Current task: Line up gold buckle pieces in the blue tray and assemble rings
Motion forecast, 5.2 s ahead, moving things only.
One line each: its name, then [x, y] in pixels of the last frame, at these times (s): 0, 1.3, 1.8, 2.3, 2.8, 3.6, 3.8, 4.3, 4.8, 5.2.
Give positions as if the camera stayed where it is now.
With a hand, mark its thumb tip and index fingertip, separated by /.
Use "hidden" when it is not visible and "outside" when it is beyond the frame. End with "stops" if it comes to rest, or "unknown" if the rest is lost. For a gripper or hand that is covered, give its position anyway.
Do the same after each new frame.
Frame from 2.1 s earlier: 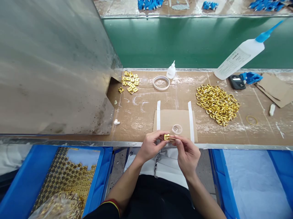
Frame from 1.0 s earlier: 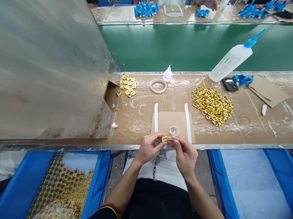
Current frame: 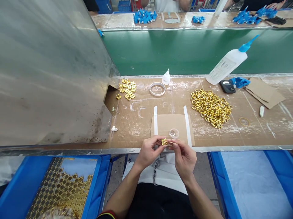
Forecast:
thin glue applicator stick: [170, 142] [176, 132] [183, 132] [171, 142] stops
right hand: [174, 143]/[169, 142] [179, 131]/[173, 131] [192, 133]/[187, 132] [177, 141]/[172, 140] [175, 141]/[170, 141] stops

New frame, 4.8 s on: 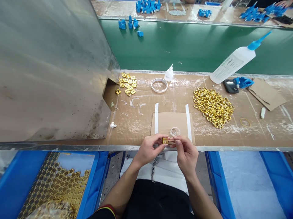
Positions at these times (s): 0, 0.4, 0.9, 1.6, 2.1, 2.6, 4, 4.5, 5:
square gold buckle piece: [165, 141] [165, 141] [165, 141] [165, 140] [165, 140] [165, 140] [138, 157] [71, 191] [56, 199]
left hand: [167, 144]/[170, 139] [167, 144]/[169, 139] [167, 144]/[169, 139] [167, 143]/[169, 138] [166, 144]/[169, 138] [167, 144]/[169, 138] [141, 163]/[143, 153] [67, 200]/[83, 174] [44, 212]/[65, 180]
right hand: [176, 139]/[171, 139] [176, 139]/[171, 139] [176, 139]/[170, 140] [174, 139]/[169, 139] [173, 140]/[168, 139] [174, 139]/[169, 138] [167, 125]/[165, 120] [36, 147]/[42, 143] [20, 144]/[31, 141]

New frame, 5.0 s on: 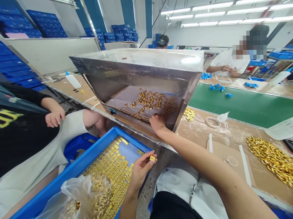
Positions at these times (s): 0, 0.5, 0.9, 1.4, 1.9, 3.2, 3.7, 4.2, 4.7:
square gold buckle piece: [152, 159] [187, 165] [223, 164] [233, 164] [234, 165] [228, 167] [224, 164] [219, 164] [213, 165]
gold ring: hidden [202, 164] [235, 165] [242, 165] [249, 166] [230, 167] [225, 163] [221, 163] [215, 164]
left hand: [153, 160]/[154, 152] [190, 168]/[188, 159] [227, 168]/[225, 158] [237, 169]/[234, 160] [238, 169]/[234, 160] [234, 170]/[230, 164] [229, 168]/[224, 159] [223, 165]/[217, 160] [221, 168]/[209, 167]
right hand: [148, 123]/[149, 123] [205, 164]/[200, 163] [237, 162]/[231, 159] [245, 168]/[240, 165] [248, 165]/[244, 163] [231, 167]/[228, 169] [229, 165]/[223, 162] [224, 163]/[220, 163] [218, 165]/[215, 165]

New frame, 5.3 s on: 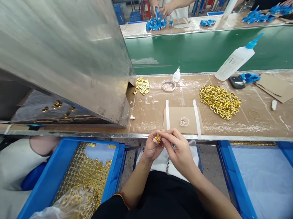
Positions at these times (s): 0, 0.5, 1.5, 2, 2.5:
square gold buckle piece: [157, 140] [160, 142] hidden hidden [161, 163]
gold ring: [159, 138] [162, 140] hidden hidden [164, 161]
right hand: [164, 138]/[154, 133] [167, 142]/[162, 139] unknown

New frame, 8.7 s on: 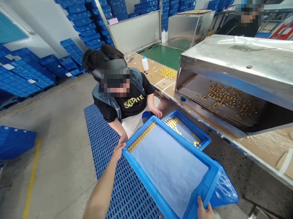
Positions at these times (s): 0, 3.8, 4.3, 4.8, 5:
blue tray with white liner and a row of gold pieces: [168, 165] [162, 127] stops

